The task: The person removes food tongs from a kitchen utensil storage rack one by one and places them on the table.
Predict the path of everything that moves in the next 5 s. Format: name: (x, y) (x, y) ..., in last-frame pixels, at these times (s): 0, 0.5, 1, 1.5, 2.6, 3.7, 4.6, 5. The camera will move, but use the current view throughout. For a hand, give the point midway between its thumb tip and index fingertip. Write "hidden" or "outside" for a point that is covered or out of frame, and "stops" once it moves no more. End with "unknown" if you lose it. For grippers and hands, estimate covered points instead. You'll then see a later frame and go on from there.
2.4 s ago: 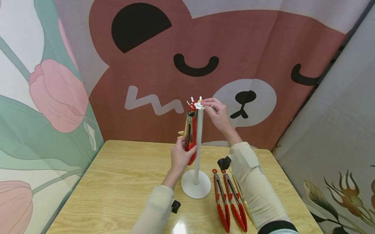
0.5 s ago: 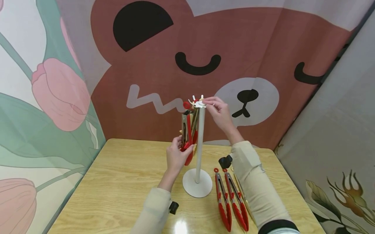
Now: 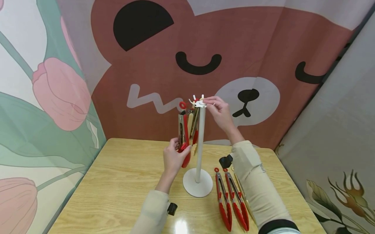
red silicone-tipped steel tongs: (184, 136) (181, 138) (176, 140) (174, 143) (169, 153) (169, 164) (169, 172) (169, 176)
left hand: (187, 143) (185, 145) (180, 148) (177, 150) (172, 157) (171, 169) (171, 178) (170, 181)

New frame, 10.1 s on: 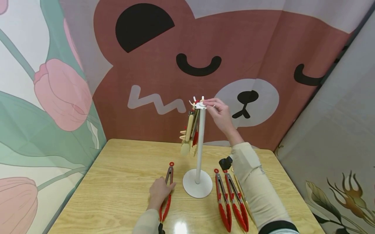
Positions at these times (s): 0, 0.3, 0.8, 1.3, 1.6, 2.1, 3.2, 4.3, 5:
left hand: (172, 186) (173, 182) (175, 173) (178, 159) (180, 151) (183, 143) (187, 134) stops

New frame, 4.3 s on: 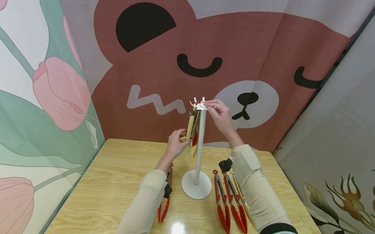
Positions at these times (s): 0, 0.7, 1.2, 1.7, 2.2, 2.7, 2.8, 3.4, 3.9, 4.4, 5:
beige silicone-tipped steel tongs: (189, 131) (188, 131) (188, 131) (186, 130) (186, 129) (185, 126) (184, 126) (182, 127) (180, 129) (175, 133) (170, 140)
left hand: (190, 135) (189, 136) (189, 135) (188, 133) (187, 133) (187, 130) (187, 131) (185, 132) (182, 134) (178, 137) (172, 143)

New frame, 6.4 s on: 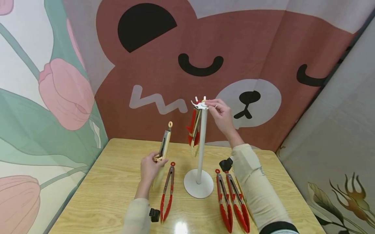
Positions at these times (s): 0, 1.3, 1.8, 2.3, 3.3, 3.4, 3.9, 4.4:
beige silicone-tipped steel tongs: (162, 153) (155, 163) (154, 168) (151, 171) (151, 177) (151, 177) (152, 180) (152, 181)
left hand: (165, 157) (157, 165) (156, 170) (153, 172) (154, 180) stops

